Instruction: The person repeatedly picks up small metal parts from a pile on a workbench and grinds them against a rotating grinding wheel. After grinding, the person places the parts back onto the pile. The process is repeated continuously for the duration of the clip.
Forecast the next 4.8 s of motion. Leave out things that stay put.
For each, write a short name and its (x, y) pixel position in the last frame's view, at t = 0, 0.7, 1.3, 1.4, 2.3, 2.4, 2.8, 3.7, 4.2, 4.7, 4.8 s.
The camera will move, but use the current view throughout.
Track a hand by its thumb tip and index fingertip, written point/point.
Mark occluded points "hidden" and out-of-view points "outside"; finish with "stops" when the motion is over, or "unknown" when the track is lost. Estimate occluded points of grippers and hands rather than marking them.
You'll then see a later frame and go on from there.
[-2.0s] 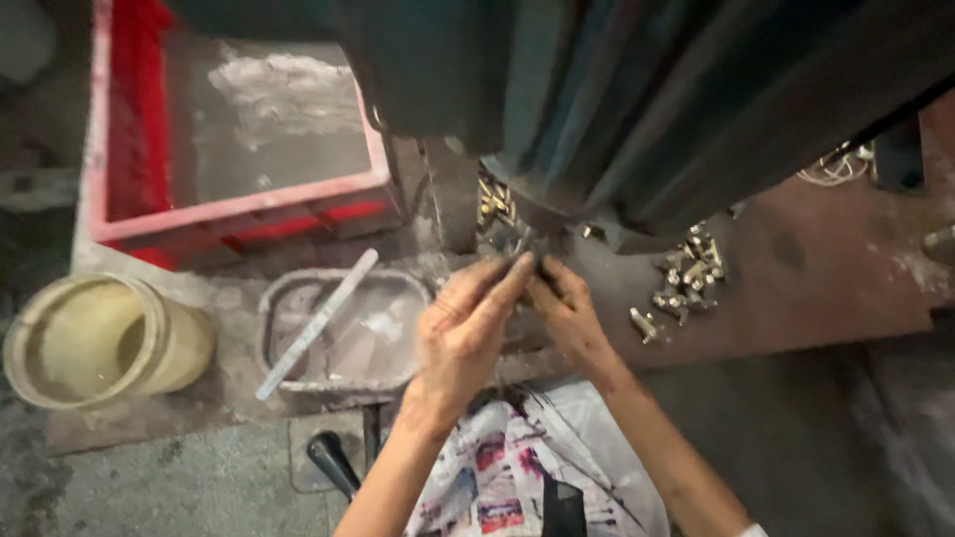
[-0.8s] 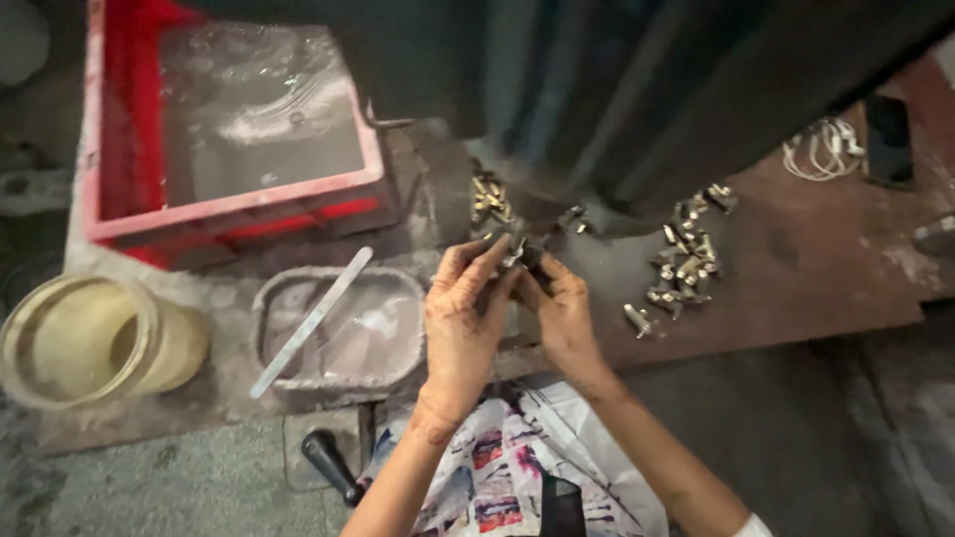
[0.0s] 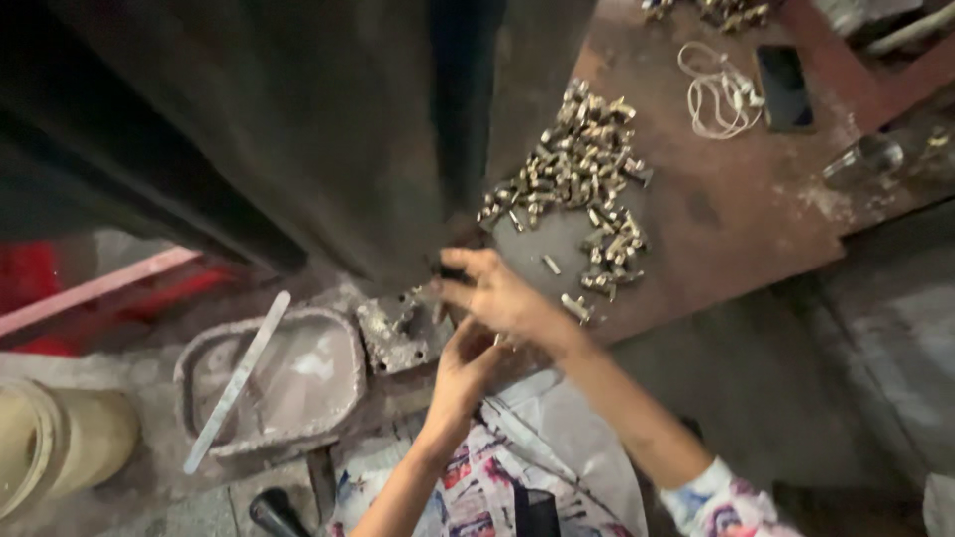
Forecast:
black holder tool: (451, 273) (436, 249) (444, 284) (432, 276) (411, 274) (410, 274) (412, 276) (410, 274) (447, 327) (438, 340) (425, 320)
small brass valve body: (417, 274) (417, 261) (421, 272) (412, 273) (406, 281) (404, 281) (405, 283) (402, 279) (428, 331) (346, 349) hidden
small brass valve body: (503, 340) (415, 313) (426, 326) (426, 326) (426, 326) (426, 326) (426, 326) (393, 362) (419, 372) (414, 341) (413, 335)
small tapered brass plug: hidden (479, 300) hidden hidden (339, 407) (368, 394) hidden hidden hidden hidden hidden
left hand: (498, 340)/(501, 319) (424, 350)/(418, 310) (495, 398)/(494, 380) (380, 424)/(385, 402) (345, 413)/(350, 400) (376, 406)/(374, 396) (400, 387)/(388, 379) (372, 385)/(356, 356) (366, 353)/(370, 314) (326, 402)/(326, 377) (291, 376)/(277, 345)
right hand: (440, 288)/(435, 265) (436, 278)/(415, 268) (431, 288)/(421, 277) (424, 293)/(412, 276) (411, 296)/(395, 281) (412, 297)/(397, 282) (413, 298)/(398, 284) (415, 297)/(400, 284) (433, 324)/(424, 313) (457, 371)/(434, 354) (450, 352)/(427, 339)

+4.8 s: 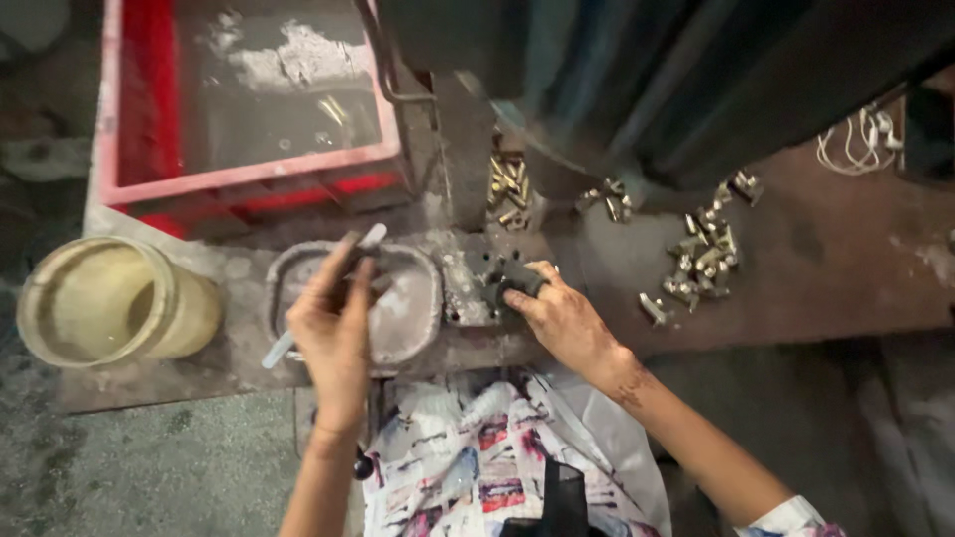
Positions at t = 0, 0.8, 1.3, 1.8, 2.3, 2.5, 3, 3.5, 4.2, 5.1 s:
black holder tool: (516, 280) (545, 260) (540, 230) (554, 217) (544, 222) (542, 218) (533, 224) stops
small brass valve body: (495, 293) (494, 251) (500, 223) (503, 223) (497, 222) (511, 221) (532, 226) (534, 236) (521, 231) (519, 234)
small brass valve body: hidden hidden hidden (502, 279) (502, 279) (502, 279) (502, 279) (502, 279) (502, 279) (471, 323)
small tapered brass plug: hidden hidden hidden (569, 272) (569, 272) (547, 280) (481, 306) (393, 339) hidden hidden
left hand: (401, 296)/(395, 264) (574, 317)/(580, 286) (632, 247)/(645, 226) (542, 321)/(556, 296) (539, 287)/(539, 267) (566, 324)/(571, 312) (386, 349)/(397, 328) (393, 343)/(400, 333) (474, 322)/(466, 306) (477, 329)/(460, 297)
right hand: (533, 316)/(514, 299) (529, 248)/(517, 251) (525, 245)/(536, 227) (536, 238)/(516, 225) (534, 239)/(519, 218) (531, 244)/(518, 227) (527, 248)/(514, 233) stops

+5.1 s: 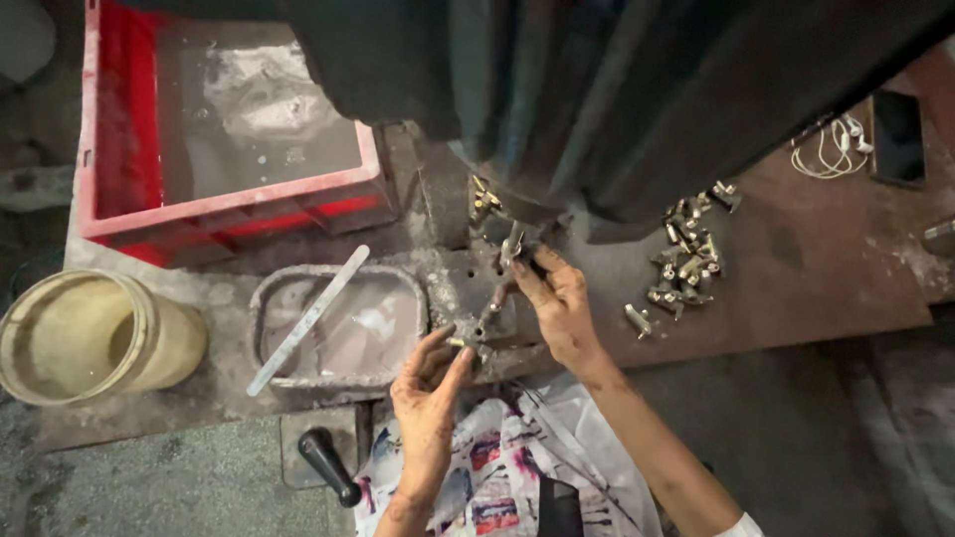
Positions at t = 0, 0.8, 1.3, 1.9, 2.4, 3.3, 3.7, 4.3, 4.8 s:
black holder tool: (519, 246) (524, 364) (517, 293) (529, 269) (532, 246) (528, 236) (522, 249) (511, 243) (504, 246)
small brass valve body: (510, 249) (500, 354) hidden hidden hidden hidden hidden hidden hidden
small brass valve body: (463, 342) (479, 314) (489, 298) (501, 253) (513, 241) (507, 243) (497, 250) stops
small brass valve body: hidden hidden hidden hidden hidden (497, 279) (477, 314) stops
left hand: (469, 348)/(452, 316) (484, 356)/(490, 337) (480, 317)/(474, 283) (556, 338)/(559, 307) (587, 330)/(588, 299) (505, 312)/(509, 285) (564, 316)/(568, 288) (365, 374)/(380, 345) (370, 362)/(379, 350)
right hand: (517, 267)/(502, 255) (518, 364)/(510, 334) (510, 310)/(513, 286) (509, 270)/(501, 271) (511, 263)/(512, 244) (527, 255)/(503, 238) (509, 270)/(496, 253) stops

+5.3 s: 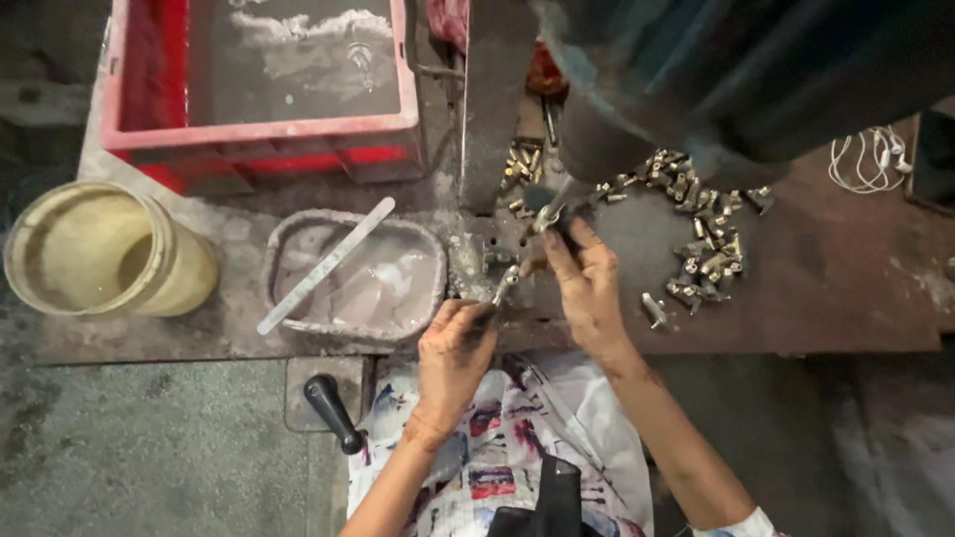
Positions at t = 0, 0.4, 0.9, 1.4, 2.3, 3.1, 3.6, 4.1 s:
black holder tool: (554, 213) (559, 213) (562, 216) (559, 226) (537, 269) (571, 217) (581, 210) (551, 205)
small brass valve body: (507, 279) (520, 272) (486, 287) (497, 284) (518, 278) (551, 199) (548, 211) (526, 197)
small brass valve body: (654, 309) (654, 309) (654, 309) (654, 309) (654, 309) (672, 302) (505, 252) (505, 252)
left hand: (493, 318)/(491, 301) (496, 280)/(502, 253) (484, 307)/(479, 281) (508, 262)/(526, 235) (481, 284)/(484, 255) (651, 319)/(677, 291) (559, 298)/(580, 265) (543, 269)/(543, 243)
right hand: (549, 233)/(537, 220) (554, 229)/(544, 215) (551, 234)/(540, 225) (548, 241)/(538, 228) (542, 294)/(542, 266) (547, 231)/(540, 226) (565, 228)/(551, 218) (538, 226)/(541, 202)

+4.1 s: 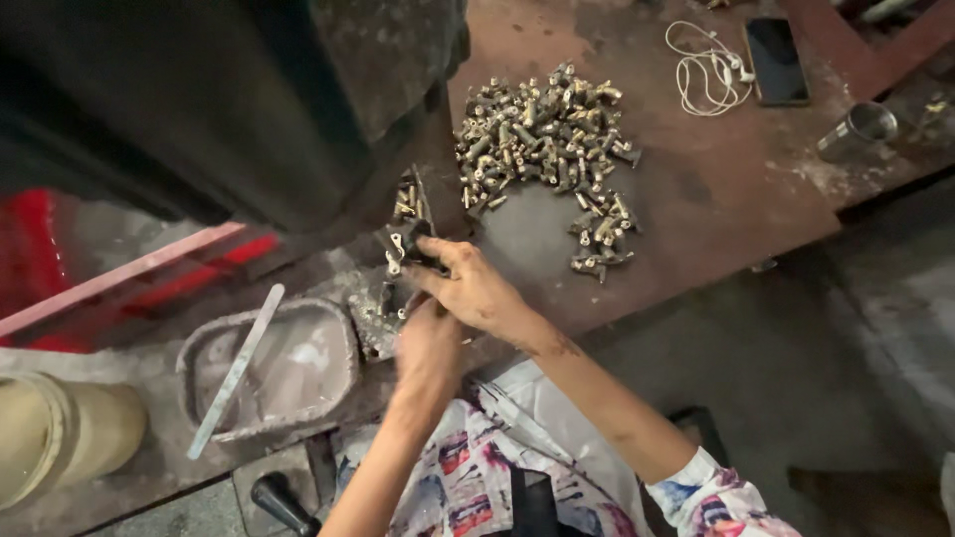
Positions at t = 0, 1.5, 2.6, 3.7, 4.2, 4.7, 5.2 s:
black holder tool: (421, 248) (393, 263) (406, 261) (440, 299) (409, 309) (427, 274) (442, 277)
small brass valve body: (395, 248) (390, 272) (399, 267) (427, 301) hidden hidden hidden
small brass valve body: (391, 294) (391, 294) (409, 318) hidden hidden (405, 267) (411, 281)
left hand: (455, 301)/(448, 277) (302, 402)/(310, 388) (376, 325)/(366, 301) (362, 339)/(372, 301) (267, 362)/(257, 331) (383, 305)/(371, 272) (517, 240)/(525, 207)
right hand: (410, 274)/(415, 246) (398, 284)/(384, 270) (400, 284)/(389, 271) (437, 320)/(436, 303) (432, 338)/(419, 319) (414, 289)/(407, 277) (427, 291)/(429, 267)

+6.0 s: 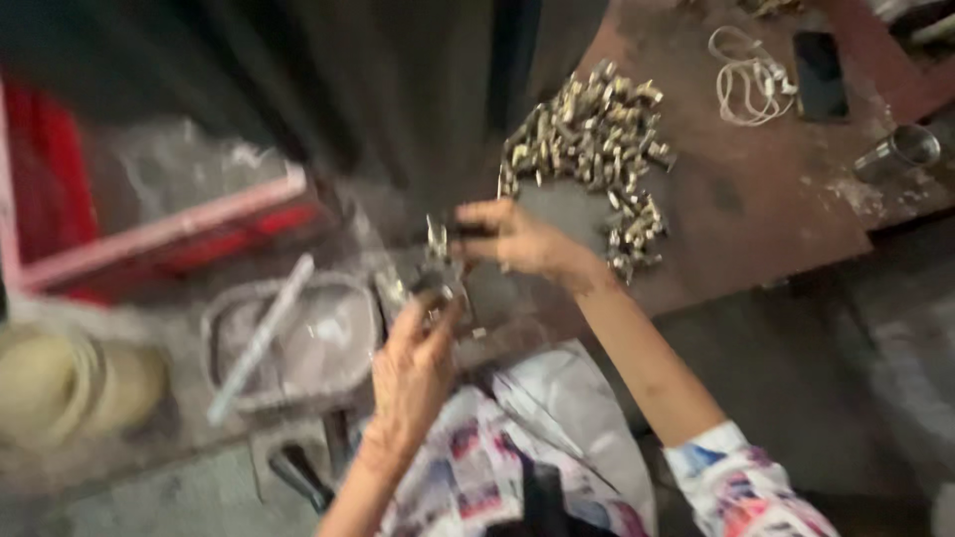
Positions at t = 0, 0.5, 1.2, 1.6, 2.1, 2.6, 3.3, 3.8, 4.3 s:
black holder tool: (466, 231) (465, 244) (452, 231) (453, 246) (451, 240) (451, 245) (448, 241) (478, 289) (487, 330)
small brass valve body: (436, 239) (441, 247) (449, 238) (445, 250) (442, 246) (442, 250) (440, 247) (461, 292) (428, 367)
small brass valve body: (442, 301) (420, 311) (420, 311) (420, 311) (420, 311) (440, 302) (406, 341) (422, 329) hidden
left hand: (445, 337)/(453, 301) (519, 306)/(518, 299) (344, 385)/(351, 373) (343, 378)/(354, 366) (426, 356)/(417, 342) (411, 320)/(406, 287) (409, 356)/(392, 331) (409, 298)/(415, 257) (397, 382)/(405, 353)
right hand: (463, 257)/(451, 242) (451, 264)/(439, 251) (456, 257)/(441, 246) (449, 261)/(435, 252) (449, 262)/(438, 256) (447, 265)/(434, 252) (447, 265)/(432, 250) (463, 284)/(454, 270) (493, 353)/(481, 338)

